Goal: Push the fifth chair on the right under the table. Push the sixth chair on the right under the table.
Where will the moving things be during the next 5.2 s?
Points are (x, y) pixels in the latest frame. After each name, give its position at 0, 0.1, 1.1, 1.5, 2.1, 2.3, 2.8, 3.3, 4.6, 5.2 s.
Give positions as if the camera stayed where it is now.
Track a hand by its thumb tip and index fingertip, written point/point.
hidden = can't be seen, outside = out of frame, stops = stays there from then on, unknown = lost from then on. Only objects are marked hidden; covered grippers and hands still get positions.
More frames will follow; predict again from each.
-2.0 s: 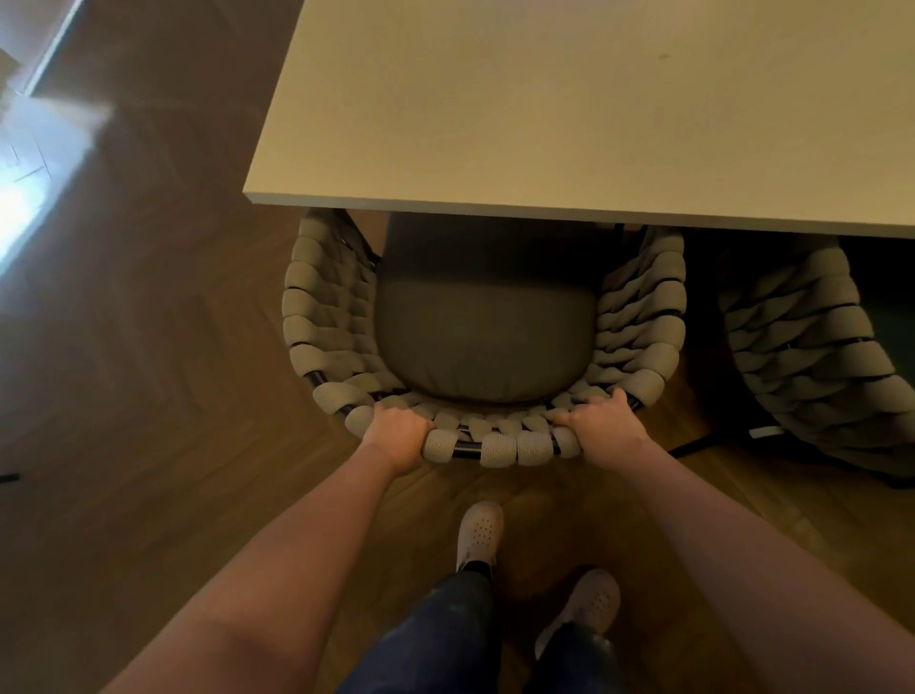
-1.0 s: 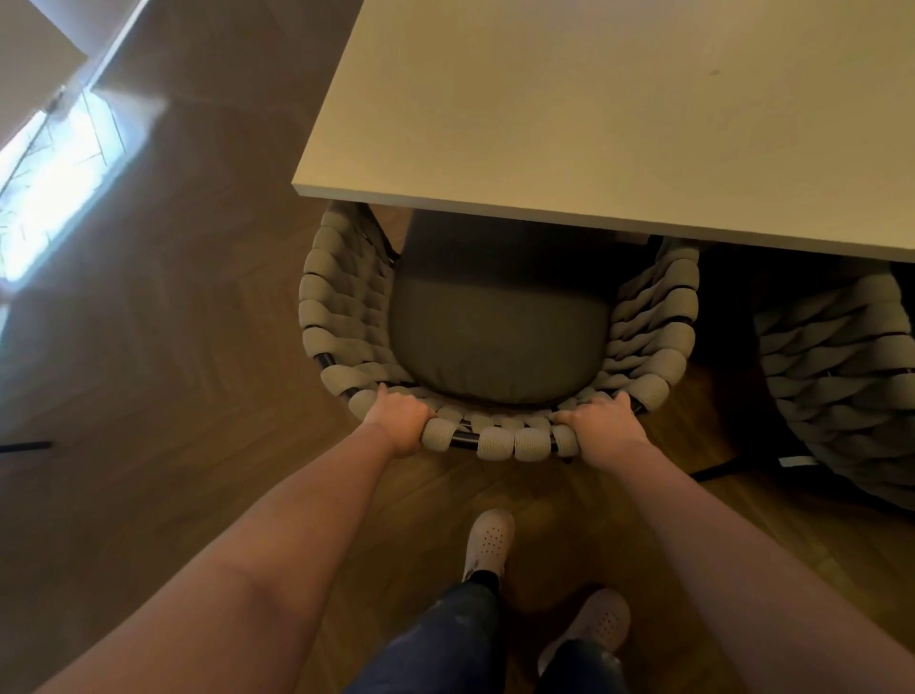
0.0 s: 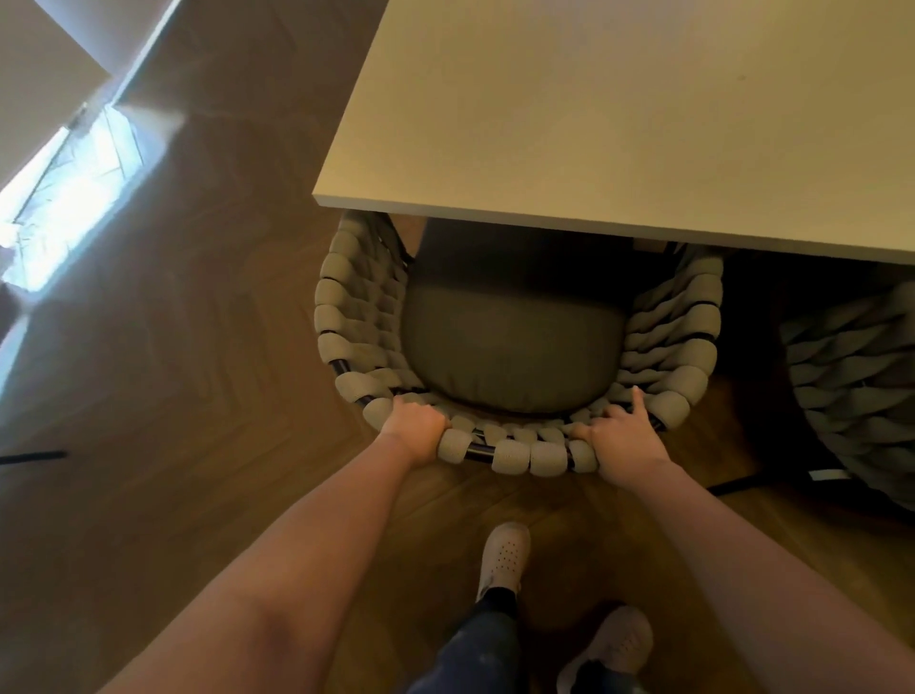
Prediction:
woven chair with grey cushion: (515, 341) (514, 341) (515, 336) (512, 337) (471, 322) stops
woven chair with green cushion: (861, 389) (861, 389) (861, 389) (861, 389) (861, 389) (861, 389) (861, 389) outside outside outside
left hand: (433, 438)/(436, 435) (434, 439)/(437, 434) (433, 436)/(442, 431) (452, 475)/(489, 402) (797, 530)/(867, 456) outside outside outside outside outside
right hand: (593, 447)/(566, 424) (596, 447)/(569, 424) (592, 451)/(571, 431) (612, 452)/(580, 405) outside outside outside outside outside outside

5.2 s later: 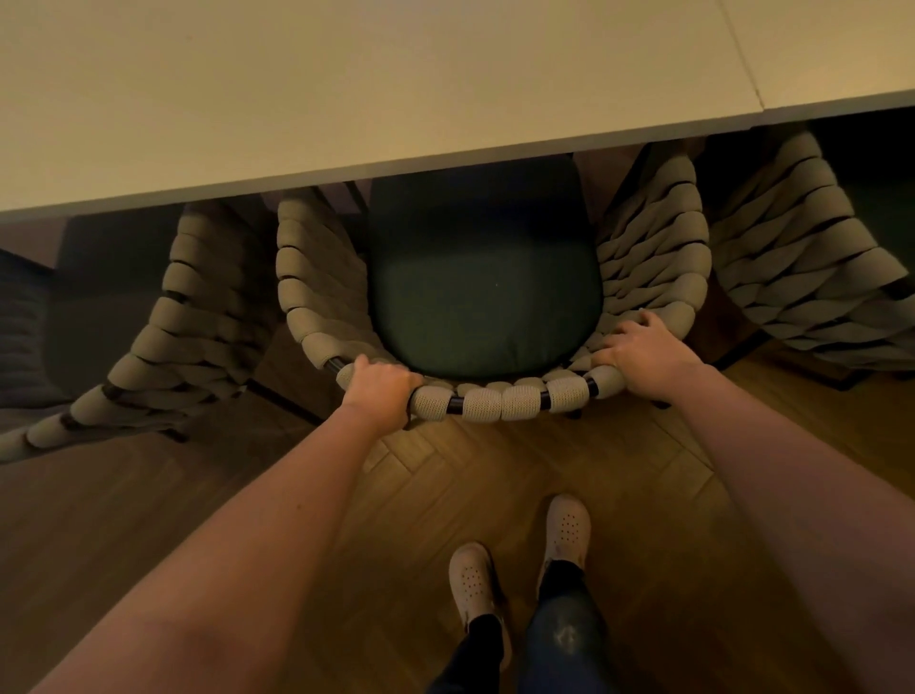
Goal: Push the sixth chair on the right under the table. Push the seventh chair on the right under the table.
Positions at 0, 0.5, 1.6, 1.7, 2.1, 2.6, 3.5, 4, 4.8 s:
woven chair with green cushion: (486, 286) (486, 286) (527, 291) stops
woven chair with green cushion: (836, 236) (836, 236) (836, 236) (836, 236) (866, 256) (867, 261) (881, 252) (889, 247) outside
left hand: (411, 405)/(425, 384) (414, 409)/(425, 374) outside outside outside outside outside outside outside
right hand: (615, 382)/(581, 361) (617, 375)/(585, 355) outside outside outside outside outside outside outside

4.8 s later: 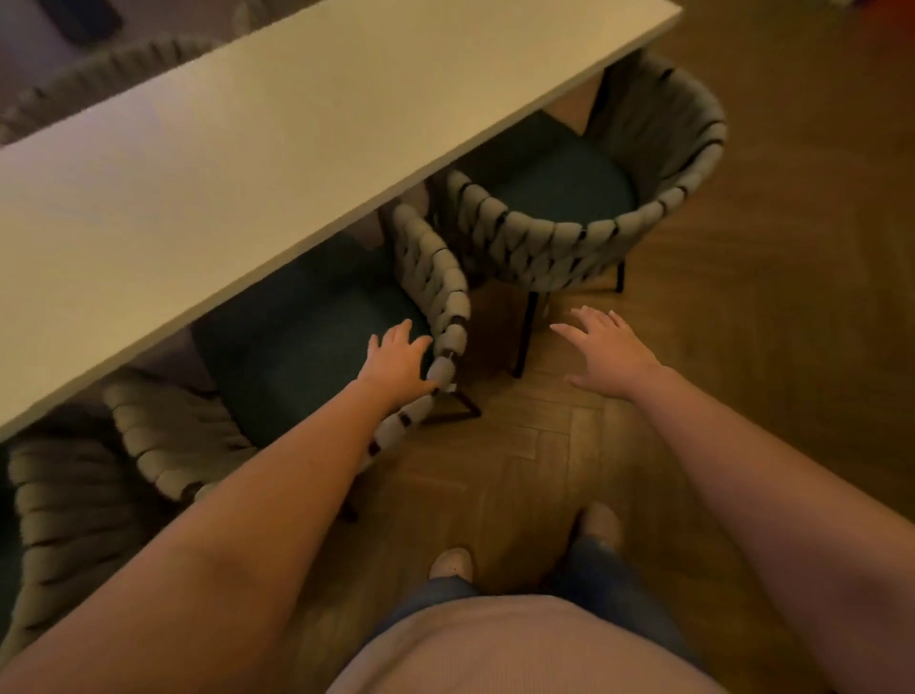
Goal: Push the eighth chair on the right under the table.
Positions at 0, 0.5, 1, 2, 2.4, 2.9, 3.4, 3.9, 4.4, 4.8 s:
woven chair with dark olive cushion: (269, 11) (269, 11) (269, 11) (269, 11) (269, 11) (269, 11) (269, 11) (269, 11) (269, 11) (353, 22)
left hand: (436, 378)/(430, 333) (702, 276)/(685, 237) (744, 122)/(699, 109) outside outside outside outside outside outside outside
right hand: (565, 376)/(554, 319) (790, 291)/(778, 243) (778, 135)/(760, 88) outside outside outside outside outside outside outside/(293, 2)

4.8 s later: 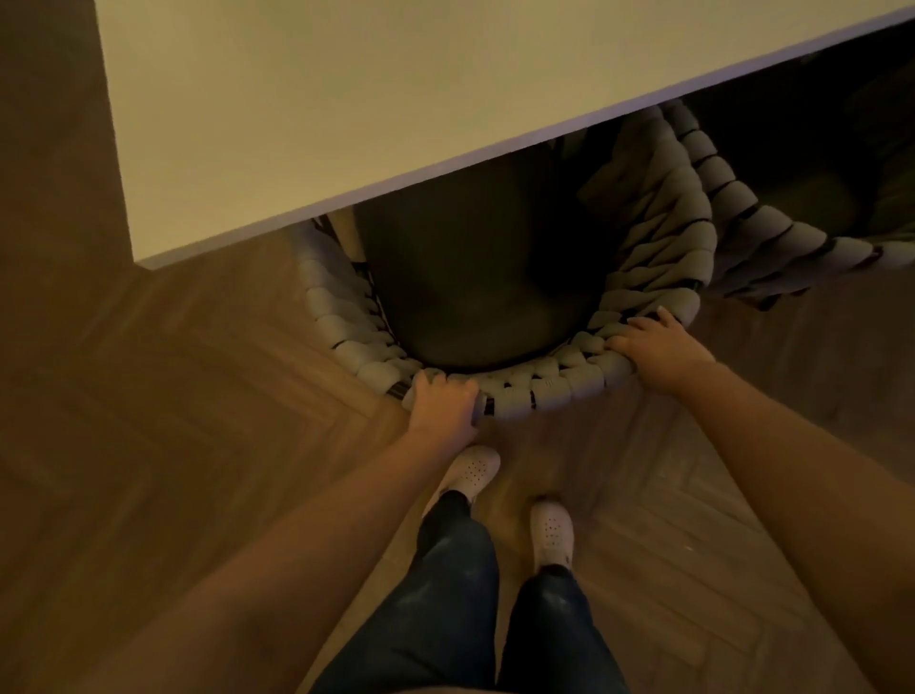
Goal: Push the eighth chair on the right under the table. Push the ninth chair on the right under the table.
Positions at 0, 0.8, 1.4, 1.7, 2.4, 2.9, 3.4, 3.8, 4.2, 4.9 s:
woven chair with dark olive cushion: (493, 272) (490, 341) (465, 321) (453, 304) (449, 312) (433, 300) (439, 301) (435, 297) (420, 306) (420, 306)
left hand: (477, 415)/(472, 391) (455, 508)/(450, 474) (420, 479)/(418, 447) (402, 455)/(403, 428) (408, 463)/(406, 439) (379, 447)/(380, 420) (386, 443)/(385, 408) (445, 457)/(426, 394) (686, 353)/(668, 276) (891, 295)/(870, 237)
right hand: (629, 364)/(599, 341) (631, 430)/(603, 416) (596, 402)/(565, 386) (583, 378)/(552, 362) (579, 385)/(555, 376) (558, 376)/(529, 363) (560, 373)/(536, 360) (580, 368)/(540, 344) (743, 347)/(716, 279) outside

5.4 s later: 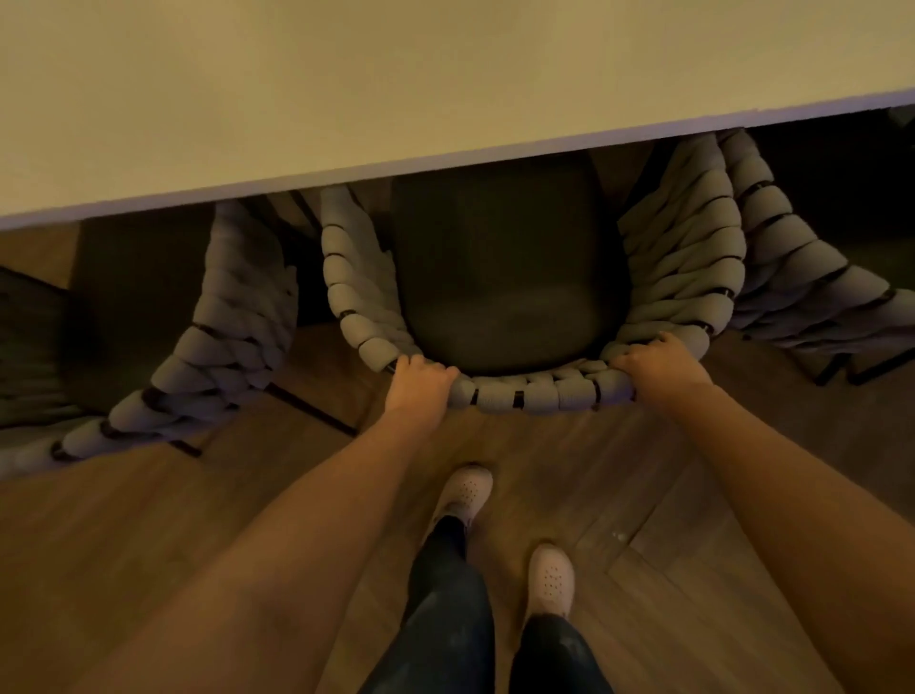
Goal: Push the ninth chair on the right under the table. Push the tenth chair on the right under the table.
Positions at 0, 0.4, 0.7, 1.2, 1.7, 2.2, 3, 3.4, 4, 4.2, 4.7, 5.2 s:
woven chair with dark olive cushion: (518, 279) (498, 310) (496, 306) (488, 290) (485, 284) (484, 306) (488, 289) (482, 290) (445, 292) stops
left hand: (444, 397)/(453, 372) (433, 453)/(443, 428) (431, 447)/(438, 414) (412, 400)/(423, 378) (401, 392)/(415, 367) (388, 406)/(406, 382) (397, 391)/(412, 366) (394, 406)/(410, 371) (755, 361)/(741, 305) (914, 382)/(904, 315) outside outside
right hand: (623, 389)/(611, 371) (644, 430)/(609, 402) (638, 412)/(610, 394) (614, 375)/(587, 357) (601, 368)/(575, 347) (604, 407)/(589, 398) (597, 371)/(578, 351) (582, 394)/(564, 357) (829, 364)/(858, 294) outside outside outside

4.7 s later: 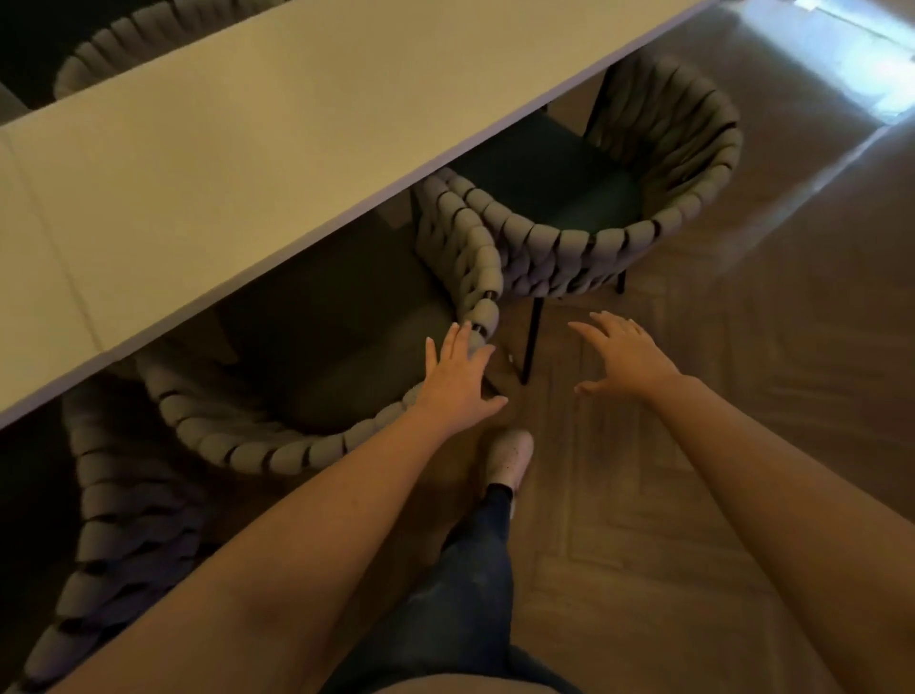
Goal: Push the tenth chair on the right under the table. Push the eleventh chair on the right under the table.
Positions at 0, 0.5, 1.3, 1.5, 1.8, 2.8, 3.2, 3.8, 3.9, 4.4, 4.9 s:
woven chair with green cushion: (586, 179) (586, 179) (583, 192) (597, 201) (615, 216) (583, 196) (575, 202) (568, 209) (568, 210) (584, 203) (584, 203)
left hand: (505, 394)/(489, 341) (597, 253)/(586, 206) (647, 243)/(633, 238) (672, 259)/(658, 253) (699, 268)/(685, 262) (679, 203)/(668, 193) (674, 202)/(666, 195) (673, 208)/(664, 203) (672, 208)/(665, 199) (608, 278)/(585, 241) (449, 419)/(407, 371)
right hand: (574, 388)/(573, 318) (677, 224)/(652, 187) (725, 181)/(721, 183) (755, 192)/(745, 198) (786, 203)/(777, 209) (753, 147)/(735, 156) (748, 147)/(732, 154) (752, 150)/(739, 156) (754, 157)/(734, 158) (645, 222)/(602, 187) (519, 338)/(472, 307)

